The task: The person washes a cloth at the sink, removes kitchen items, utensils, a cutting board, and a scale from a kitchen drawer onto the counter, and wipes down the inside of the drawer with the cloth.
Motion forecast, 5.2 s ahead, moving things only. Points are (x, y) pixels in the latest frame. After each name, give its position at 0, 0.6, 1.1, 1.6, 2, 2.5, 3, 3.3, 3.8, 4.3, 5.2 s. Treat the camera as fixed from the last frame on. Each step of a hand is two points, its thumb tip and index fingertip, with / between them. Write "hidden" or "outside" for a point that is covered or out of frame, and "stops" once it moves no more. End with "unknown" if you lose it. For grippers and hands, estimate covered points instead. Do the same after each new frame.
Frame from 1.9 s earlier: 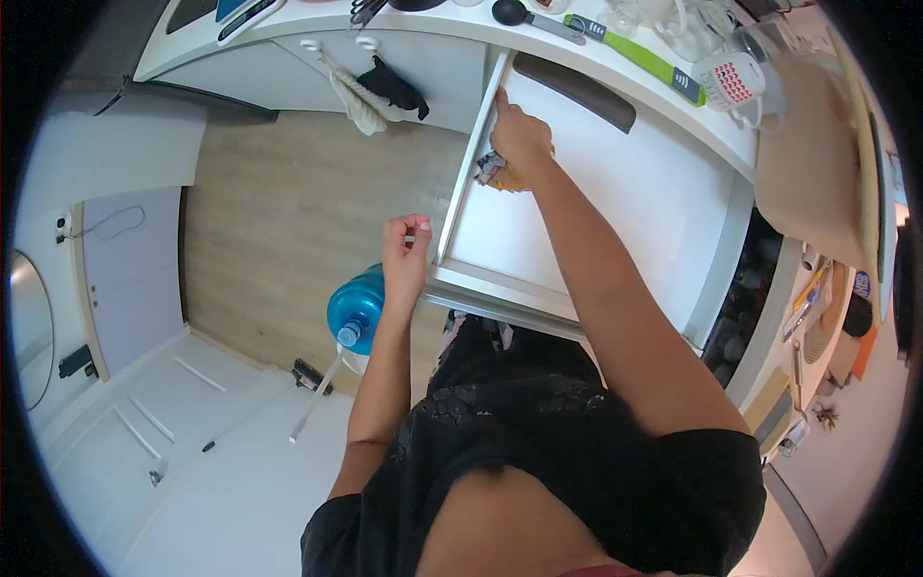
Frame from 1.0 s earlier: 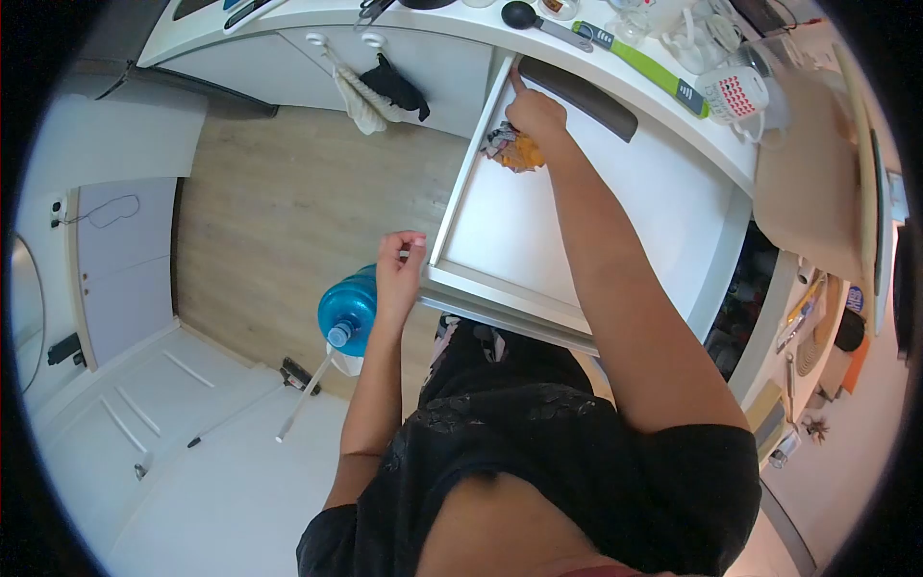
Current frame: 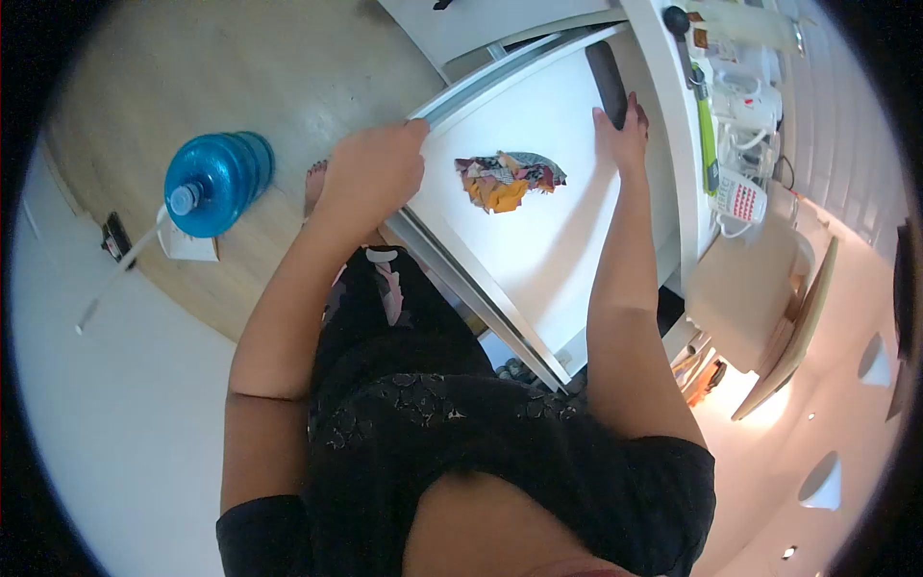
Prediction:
long flat gray plastic case: (609, 84) (599, 129) (583, 139) stops
right hand: (603, 111)/(632, 97) (610, 137)/(622, 111) (631, 69)/(649, 74) (644, 86)/(641, 58) (638, 65)/(639, 43) (603, 121)/(614, 99) (632, 76)/(652, 47) (624, 41)/(637, 23) (622, 66)/(634, 54) (368, 71)/(387, 32) (330, 91)/(351, 33)

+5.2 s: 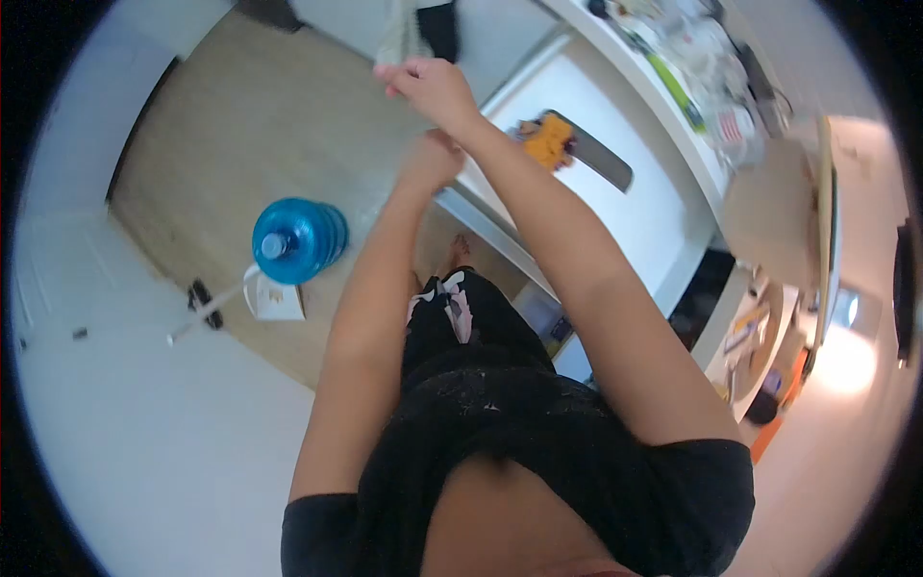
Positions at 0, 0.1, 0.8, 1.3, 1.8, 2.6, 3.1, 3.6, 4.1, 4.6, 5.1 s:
multicolored orange rag cloth: (545, 141) (545, 141) (554, 157) (675, 245) (644, 222) (696, 184) (616, 129) (674, 147) (587, 52) (600, 122) (641, 126)
long flat gray plastic case: (588, 151) (588, 151) (590, 154) (594, 151) (564, 126) (533, 187) (526, 197) (534, 176) (530, 181) (527, 184) (527, 188)
left hand: (459, 151)/(449, 144) (468, 155)/(455, 144) (573, 141)/(562, 109) (572, 162)/(579, 119) (540, 148)/(533, 112) (469, 178)/(496, 135) (472, 194)/(484, 143) (497, 167)/(515, 147) (501, 160)/(514, 151) stops
right hand: (388, 107)/(392, 76) (464, 98)/(470, 57) (533, 189)/(535, 170) (682, 247)/(678, 243) (634, 217)/(643, 204) (692, 176)/(698, 163) (614, 111)/(623, 99) (670, 144)/(680, 147) (579, 44)/(583, 38) (611, 114)/(600, 110) (639, 128)/(646, 116)

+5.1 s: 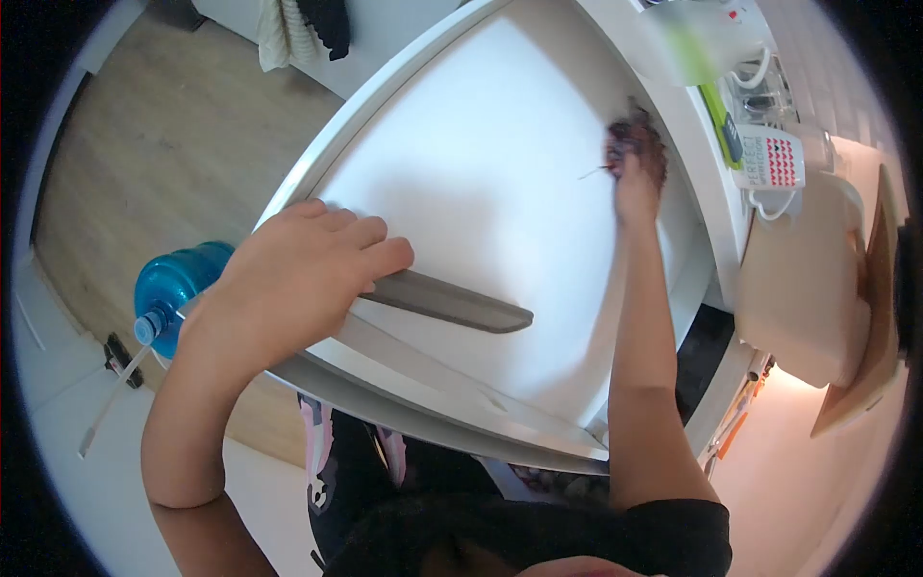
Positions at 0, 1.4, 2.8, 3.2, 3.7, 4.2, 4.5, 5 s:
multicolored orange rag cloth: (630, 141) (538, 71) (586, 102) (677, 235) (453, 219) (441, 163) (383, 259) (442, 292)
long flat gray plastic case: (425, 297) (174, 45) (301, 57) (292, 54) (301, 55) (296, 64) (292, 72) (290, 73)
left hand: (359, 280)/(383, 264) (172, 167)/(161, 152) (258, 170)/(246, 149) (259, 162)/(238, 141) (267, 166)/(251, 146) (270, 167)/(252, 154) (271, 166)/(250, 148) (270, 162)/(250, 145)
right hand: (629, 147)/(640, 127) (567, 53)/(576, 39) (564, 112)/(561, 88) (677, 227)/(687, 218) (448, 264)/(446, 222) (412, 204)/(396, 177) (367, 312)/(332, 297) (419, 346)/(383, 326)

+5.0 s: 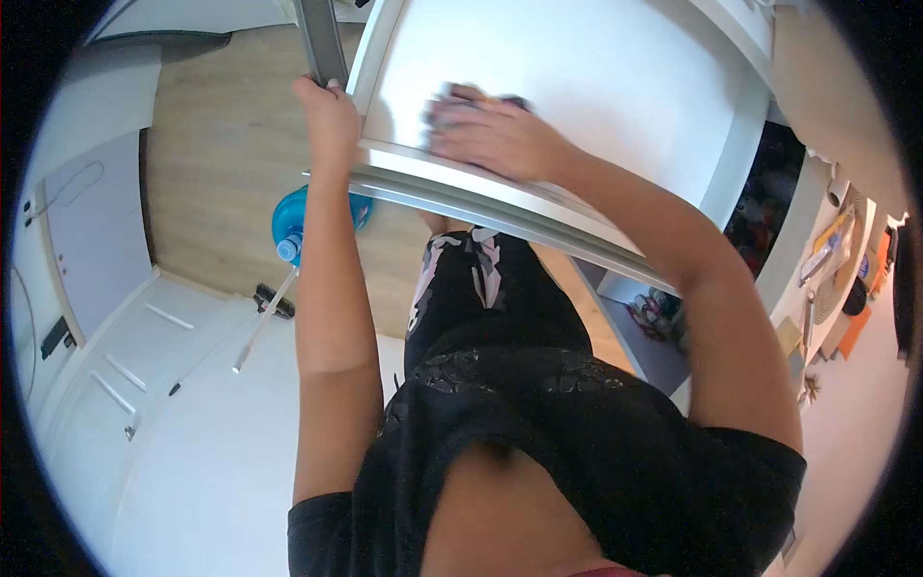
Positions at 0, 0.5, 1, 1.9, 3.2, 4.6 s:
multicolored orange rag cloth: (476, 115) (610, 184) (669, 274) (502, 191) (703, 249) (705, 410)
long flat gray plastic case: (320, 35) (310, 35) (308, 32) outside outside outside
left hand: (333, 80)/(318, 78) (326, 83)/(310, 81) (324, 84)/(306, 83) (365, 66)/(348, 57) (349, 61)/(338, 59) (356, 62)/(340, 64)
right hand: (470, 156)/(442, 149) (607, 211)/(585, 203) (665, 273)/(656, 249) (491, 194)/(495, 173) (705, 259)/(708, 245) (722, 396)/(722, 400)

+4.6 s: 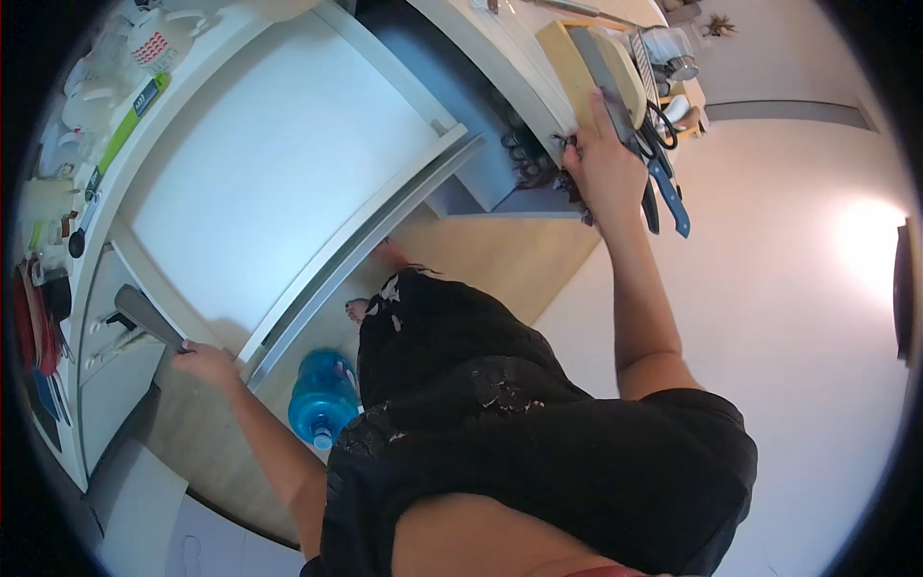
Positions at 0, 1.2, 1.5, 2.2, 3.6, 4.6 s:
multicolored orange rag cloth: (580, 180) (598, 212) (575, 258) (374, 134) (211, 174) (187, 275)
long flat gray plastic case: (150, 317) (151, 318) (151, 319) (150, 321) (153, 321) (161, 344)
left hand: (186, 342)/(185, 349) (186, 342)/(186, 349) (185, 341)/(182, 349) (184, 342)/(181, 349) (184, 345)/(184, 351) (176, 358)/(178, 362)
right hand: (570, 154)/(580, 153) (595, 183)/(593, 178) (591, 247)/(562, 218) (347, 146)/(370, 107) (228, 182)/(203, 172) (201, 301)/(185, 299)

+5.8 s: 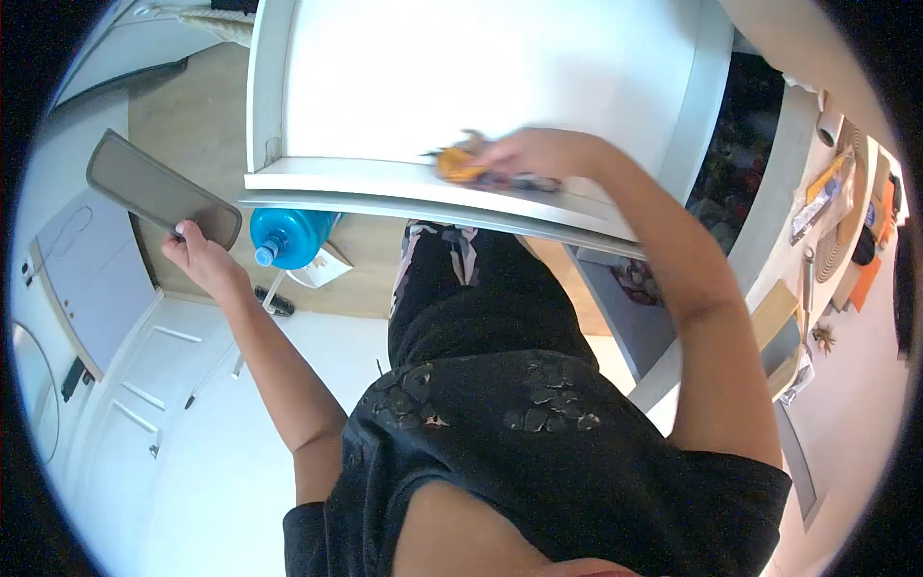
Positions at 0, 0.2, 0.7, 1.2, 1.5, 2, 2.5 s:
multicolored orange rag cloth: (483, 164) (561, 180) (539, 175) (289, 158) (295, 182) (664, 242) (527, 211)
long flat gray plastic case: (162, 190) (174, 166) (217, 136) (215, 136) (144, 209) (176, 194) (171, 247)
left hand: (183, 223)/(183, 222) (190, 197)/(191, 199) (220, 165)/(224, 167) (198, 173)/(210, 165) (150, 234)/(161, 201) (181, 229)/(192, 195) (175, 281)/(181, 266)
right hand: (498, 175)/(463, 175) (573, 190)/(536, 185) (548, 182)/(514, 185) (267, 194)/(257, 177) (300, 204)/(302, 191) (659, 244)/(656, 229) (541, 229)/(539, 202)

